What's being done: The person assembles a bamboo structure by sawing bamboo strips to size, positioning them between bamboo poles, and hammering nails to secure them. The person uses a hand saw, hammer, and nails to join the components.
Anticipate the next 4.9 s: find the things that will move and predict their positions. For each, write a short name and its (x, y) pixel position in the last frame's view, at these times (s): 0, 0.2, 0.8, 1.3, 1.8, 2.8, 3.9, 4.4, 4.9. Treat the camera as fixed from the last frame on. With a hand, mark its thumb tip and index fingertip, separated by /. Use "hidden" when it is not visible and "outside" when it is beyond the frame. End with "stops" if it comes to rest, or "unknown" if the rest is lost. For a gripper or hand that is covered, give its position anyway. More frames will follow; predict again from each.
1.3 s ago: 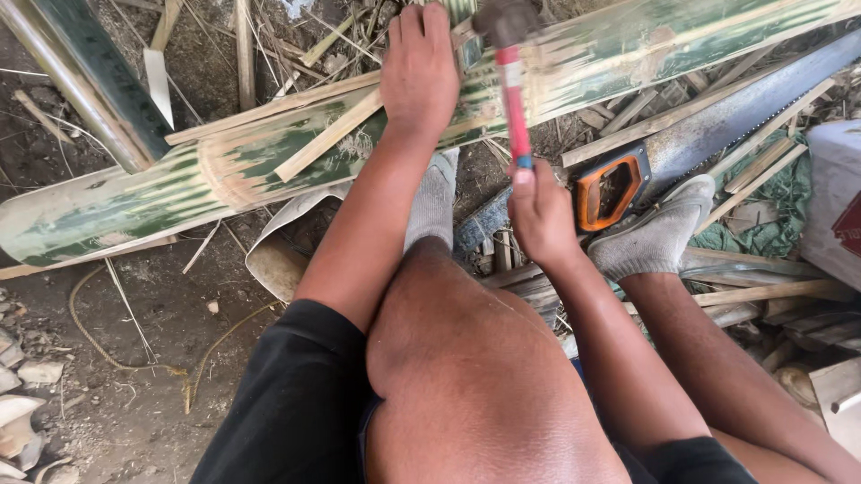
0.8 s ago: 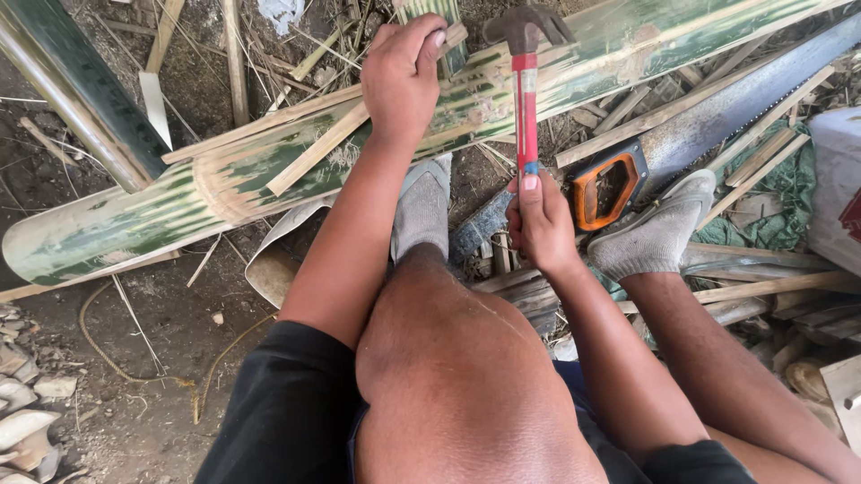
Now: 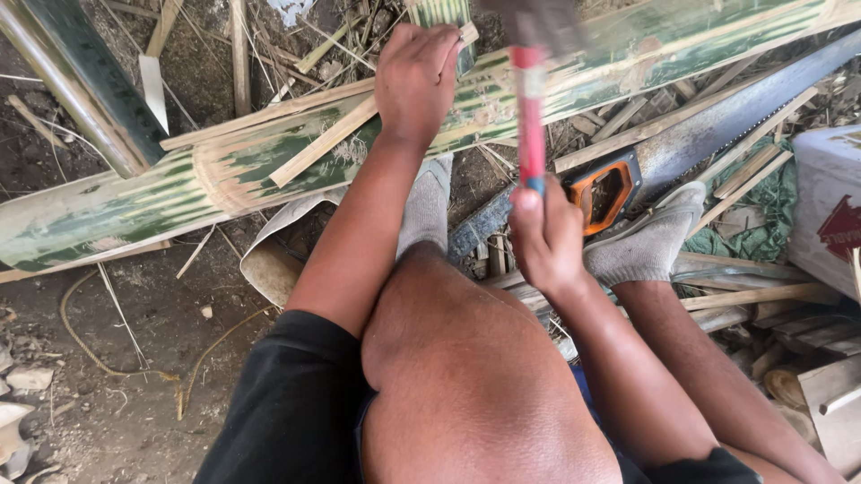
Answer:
claw hammer with red handle: (530, 101) (531, 105) (532, 103) (500, 62) (496, 58) (422, 210) (396, 188) (402, 187) (416, 166)
short flat bamboo strip: (373, 106) (373, 105) (383, 85) (381, 87) (384, 92) (357, 106) stops
left hand: (458, 42)/(457, 29) (458, 45)/(457, 33) (433, 45)/(407, 34) (426, 46)/(410, 53) (421, 51)/(410, 56) (368, 240)/(360, 236) (371, 236)/(373, 225) (353, 235)/(359, 226) (322, 166)/(319, 156)
right hand: (527, 195)/(521, 200) (527, 192)/(524, 196) (531, 187)/(526, 207) (504, 158)/(511, 170) (510, 154)/(515, 173) (463, 243)/(478, 248) (431, 241)/(460, 241) (439, 238)/(463, 239) (459, 217)/(464, 237)

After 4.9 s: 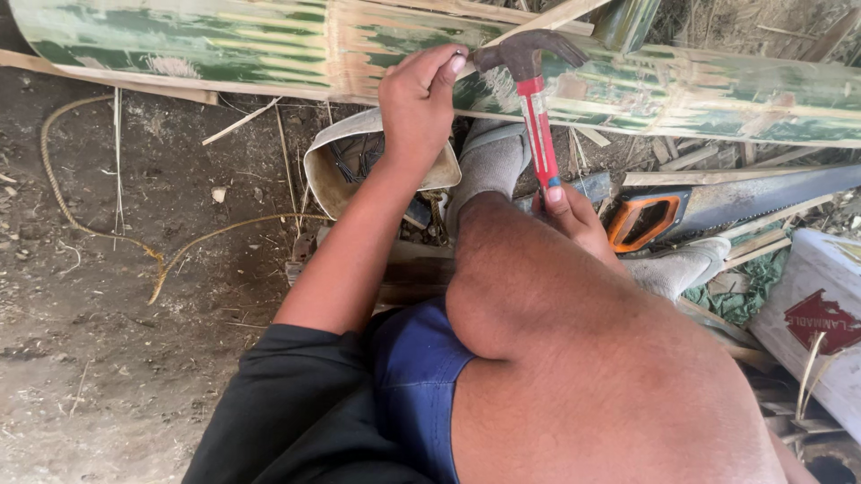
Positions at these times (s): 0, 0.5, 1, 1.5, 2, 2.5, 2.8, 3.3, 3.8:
claw hammer with red handle: (535, 113) (534, 108) (536, 120) (572, 117) (570, 112) (565, 136) (620, 101) (686, 127) (645, 148)
short flat bamboo strip: (545, 26) (545, 26) (545, 26) (545, 26) (545, 26) (545, 26) (545, 26) (545, 26) (544, 72)
left hand: (458, 57)/(460, 44) (462, 65)/(464, 46) (465, 66)/(463, 51) (460, 66)/(461, 49) (439, 82)/(438, 63) (426, 135)/(424, 132) (404, 142)/(405, 132) (601, 4)/outside (571, 57)/(596, 34)
right hand: (555, 186)/(537, 207) (551, 184)/(533, 208) (556, 203)/(561, 216) (579, 194)/(568, 206) (579, 193)/(578, 210) (567, 212)/(565, 226) (610, 195)/(594, 213) (649, 215)/(617, 225) (617, 227)/(597, 242)

